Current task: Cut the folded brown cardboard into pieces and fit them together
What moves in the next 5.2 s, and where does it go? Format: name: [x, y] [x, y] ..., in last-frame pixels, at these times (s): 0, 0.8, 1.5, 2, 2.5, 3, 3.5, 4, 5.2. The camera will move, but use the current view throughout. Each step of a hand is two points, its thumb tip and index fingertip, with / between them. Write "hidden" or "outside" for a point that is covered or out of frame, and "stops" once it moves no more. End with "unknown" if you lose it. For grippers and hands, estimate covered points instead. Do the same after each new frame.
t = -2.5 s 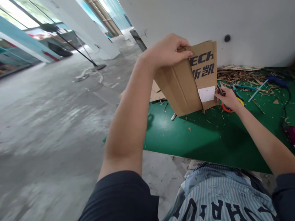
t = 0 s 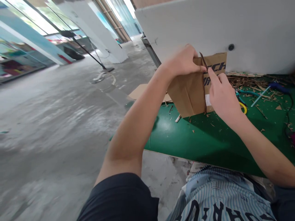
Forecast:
large creased brown cardboard sheet: [188, 93] [186, 92] [192, 88] [195, 86] [191, 89] [191, 90] [195, 90] stops
cardboard strip with ECH print and white label: [215, 71] [215, 66] [213, 109] stops
metal utility knife: [206, 65] [203, 64] [210, 64] [216, 64] [206, 65] [203, 59] [207, 61] [210, 58] [208, 75]
left hand: [206, 71]/[192, 66] [199, 72]/[188, 67] unknown
right hand: [211, 87]/[204, 67] [209, 80]/[200, 66] [229, 61]/[212, 29] [222, 80]/[217, 62] [217, 87]/[207, 67] [217, 82]/[204, 65] [217, 83]/[207, 66] [218, 82]/[210, 64] [216, 95]/[207, 79]

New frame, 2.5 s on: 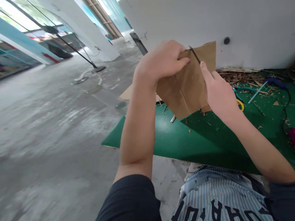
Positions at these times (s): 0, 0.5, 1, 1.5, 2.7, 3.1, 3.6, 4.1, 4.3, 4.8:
large creased brown cardboard sheet: [182, 87] [182, 88] [188, 88] [188, 87] [186, 87] [185, 87] [185, 87] [185, 88] [185, 88] [184, 85]
metal utility knife: [198, 60] [194, 53] [199, 55] [202, 51] [202, 72] [199, 65] [199, 63] [202, 73] [203, 79] [202, 83]
left hand: [186, 62]/[177, 63] [186, 61]/[177, 61] [190, 58]/[181, 57] [193, 59]/[185, 58] [191, 61]/[185, 64] [189, 60]/[187, 66] stops
right hand: [212, 84]/[200, 63] [210, 79]/[196, 60] [211, 80]/[200, 61] [212, 79]/[203, 59] [211, 93]/[201, 76] [208, 86]/[199, 66] [208, 85]/[200, 65] [210, 94]/[202, 75] [211, 99]/[204, 81] [209, 103]/[203, 87]

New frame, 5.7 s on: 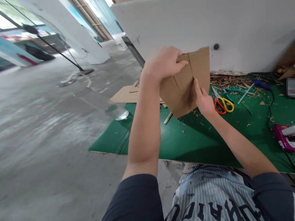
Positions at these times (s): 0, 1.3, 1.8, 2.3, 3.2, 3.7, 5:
large creased brown cardboard sheet: [178, 88] [178, 87] [178, 86] [177, 86] [175, 86] [168, 85] [174, 63]
cardboard strip with TECHNOLOGY print: hidden hidden hidden hidden [197, 72] [188, 68] [199, 57]
metal utility knife: [194, 80] [197, 100] [198, 103] [198, 104] [198, 104] [198, 104] [202, 99]
left hand: [185, 63]/[182, 67] [182, 62]/[178, 65] [182, 61]/[178, 65] [182, 60]/[177, 65] [177, 59]/[169, 61] [163, 57]/[151, 61] [196, 101]/[195, 107]
right hand: [200, 95]/[194, 79] [205, 111]/[198, 101] [206, 112]/[199, 103] [207, 113]/[200, 105] [208, 113]/[200, 105] [207, 113]/[199, 105] [207, 109]/[202, 98]

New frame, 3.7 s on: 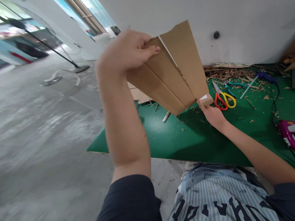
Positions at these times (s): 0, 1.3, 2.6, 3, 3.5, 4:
large creased brown cardboard sheet: [164, 81] [171, 56] [192, 62] [190, 59] [169, 61] [149, 62]
cardboard strip with TECHNOLOGY print: [185, 60] [198, 48] [215, 66] [213, 66] [207, 77] [202, 87]
metal utility knife: [198, 101] [202, 95] hidden [196, 101] [195, 103] [194, 107]
left hand: [156, 47]/[141, 52] [196, 97]/[194, 104] [188, 95]/[189, 94] [187, 94]/[188, 94] unknown
right hand: [208, 110]/[199, 101] [208, 106]/[202, 94] [203, 113]/[199, 100] [203, 118]/[198, 104] [202, 118]/[195, 105] [202, 120]/[194, 107]

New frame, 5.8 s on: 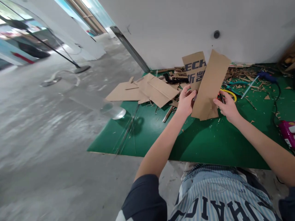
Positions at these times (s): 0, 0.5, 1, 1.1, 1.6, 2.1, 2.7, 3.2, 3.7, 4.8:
cardboard strip with ECH print and white label: [196, 77] [189, 74] [193, 75] [191, 72] [198, 65] [197, 66] [209, 80] [221, 119] [220, 118] [213, 127]
cardboard strip with TECHNOLOGY print: [211, 85] [213, 83] [216, 82] [214, 85] [219, 98] [218, 104] [228, 107] [216, 127] [216, 127] [201, 70]
metal utility knife: [221, 98] hidden hidden hidden hidden hidden hidden [267, 73] [281, 71] [284, 79]
left hand: [198, 91]/[195, 87] [188, 87]/[184, 81] [197, 93]/[196, 88] [196, 92]/[195, 87] [189, 89]/[189, 83] [182, 86]/[183, 80] [189, 93]/[194, 86] [206, 116]/[214, 113] [206, 99]/[204, 96] [172, 78]/[168, 76]

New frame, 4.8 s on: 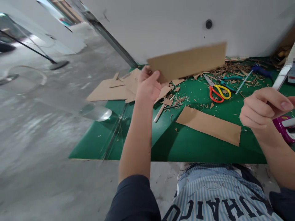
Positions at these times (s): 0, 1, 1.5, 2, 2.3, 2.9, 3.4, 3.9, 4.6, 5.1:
cardboard strip with TECHNOLOGY print: [188, 63] [245, 58] [223, 72] [158, 74] [168, 67] [181, 62] [183, 64] [182, 65] [183, 65] [180, 65]
metal utility knife: [283, 74] [244, 86] [234, 88] [215, 88] [207, 88] [200, 84] [200, 80] [200, 79] [199, 81] [199, 83]
left hand: [161, 74]/[155, 71] [215, 124]/[221, 123] [213, 101]/[211, 97] [192, 93]/[190, 86] [190, 84]/[185, 78] [193, 83]/[191, 80] stops
right hand: outside/[292, 109] [250, 73]/[226, 95] [219, 91]/[220, 95] [216, 98]/[214, 96] [211, 103]/[209, 89] [205, 100]/[200, 84] [205, 96]/[201, 81] [205, 93]/[201, 79] unknown

